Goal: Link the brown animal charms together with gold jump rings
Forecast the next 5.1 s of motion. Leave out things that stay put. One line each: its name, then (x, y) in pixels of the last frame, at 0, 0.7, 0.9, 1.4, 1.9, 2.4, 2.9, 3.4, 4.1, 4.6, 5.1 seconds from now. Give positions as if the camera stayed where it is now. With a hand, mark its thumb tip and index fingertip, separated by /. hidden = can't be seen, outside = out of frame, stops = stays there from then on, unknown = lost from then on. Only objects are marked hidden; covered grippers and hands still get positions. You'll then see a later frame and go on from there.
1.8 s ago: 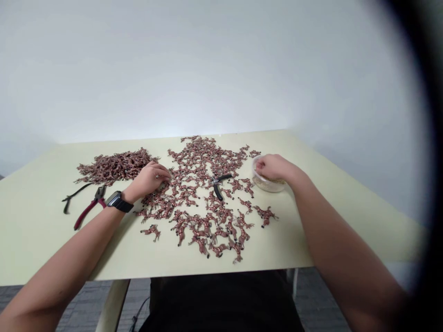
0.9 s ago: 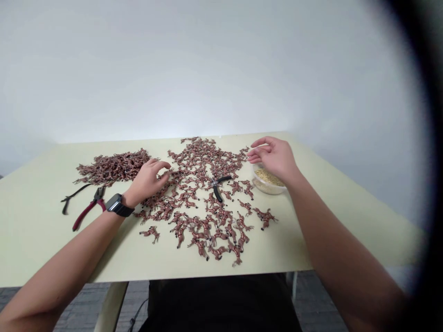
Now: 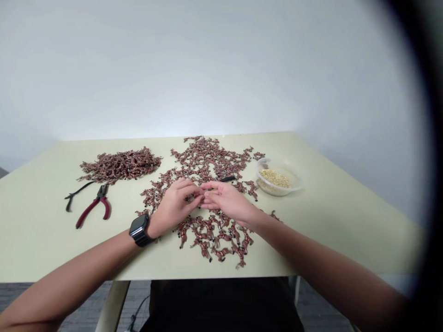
brown animal charm: hidden hidden hidden hidden (222, 150) (205, 178) (197, 188) (198, 194) stops
gold jump ring: (203, 191) (204, 192) (208, 189) (210, 184) (211, 179) (213, 174) (203, 185) hidden hidden hidden hidden
left hand: (203, 196)/(205, 196) (202, 195)/(206, 194) (207, 192)/(210, 190) (225, 153)/(223, 151) (225, 149)/(218, 154) (206, 175)/(204, 175) (198, 189)/(199, 192) (200, 200)/(196, 200) (202, 201)/(195, 206) (202, 201)/(195, 208) (200, 207)/(196, 205)
right hand: (204, 194)/(199, 189) (203, 193)/(203, 197) (208, 190)/(208, 192) (215, 179)/(215, 182) (213, 180)/(213, 183) (213, 176)/(213, 179) (206, 186)/(205, 188) (206, 190)/(202, 191) (206, 192)/(203, 195) (206, 193)/(203, 195) (205, 196)/(200, 199)

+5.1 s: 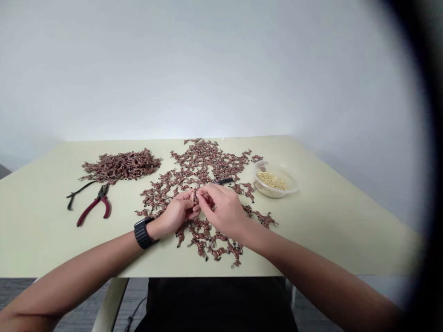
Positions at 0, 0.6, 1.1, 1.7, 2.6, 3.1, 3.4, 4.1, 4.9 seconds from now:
left hand: (198, 208)/(194, 206) (201, 206)/(197, 206) (199, 195)/(197, 204) (199, 210)/(195, 208) (200, 207)/(195, 206) (199, 209)/(196, 206) (198, 206)/(195, 205) (198, 210)/(196, 206) (200, 210)/(196, 208)

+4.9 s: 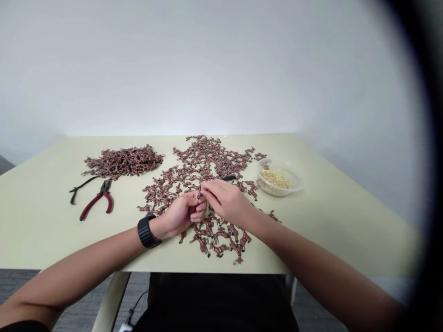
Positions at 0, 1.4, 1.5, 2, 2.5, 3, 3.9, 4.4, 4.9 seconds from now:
left hand: (202, 206)/(198, 204) (201, 203)/(197, 202) (201, 203)/(197, 202) (202, 202)/(197, 202) (202, 203)/(197, 203) (201, 200)/(196, 200) (201, 189)/(198, 201) (203, 188)/(206, 196) (207, 191)/(211, 191)
right hand: (206, 194)/(201, 197) (207, 192)/(203, 191) (207, 192)/(202, 192) (208, 192)/(203, 190) (206, 192)/(204, 194) (205, 189)/(205, 196) (206, 188)/(205, 196) (207, 184)/(208, 188) (207, 186)/(206, 189)

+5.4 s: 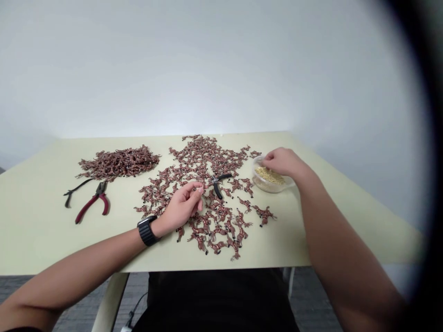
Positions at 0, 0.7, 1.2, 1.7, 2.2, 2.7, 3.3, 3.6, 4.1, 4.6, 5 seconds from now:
gold jump ring: hidden hidden (250, 154) (206, 182) (205, 181) (205, 181) (203, 182) (202, 183) (203, 184) (203, 184) (206, 182)

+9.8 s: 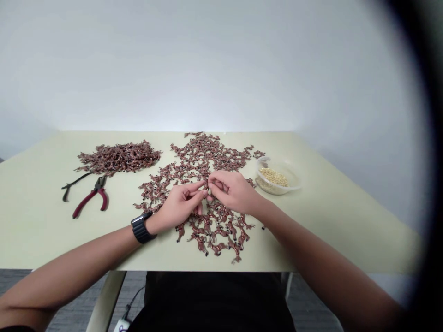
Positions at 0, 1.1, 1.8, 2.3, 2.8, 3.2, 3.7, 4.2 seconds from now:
black-handled pliers: hidden (219, 186) (210, 179) (206, 180) (206, 183) (215, 176) (211, 181) (211, 181)
brown animal charm: (208, 189) (203, 189) (201, 190) (200, 190) (201, 190) (195, 176) stops
left hand: (209, 194)/(213, 186) (204, 189)/(207, 182) (205, 191)/(202, 201) (206, 190)/(198, 204) (206, 189)/(200, 203) (198, 178)/(201, 179) (198, 178)/(196, 188) (198, 179)/(195, 190)
right hand: (213, 185)/(214, 191) (219, 174)/(222, 187) (224, 166)/(228, 183) (203, 201)/(206, 167) (206, 191)/(207, 177) (213, 178)/(215, 175) (211, 186)/(210, 178) (211, 186)/(210, 180)

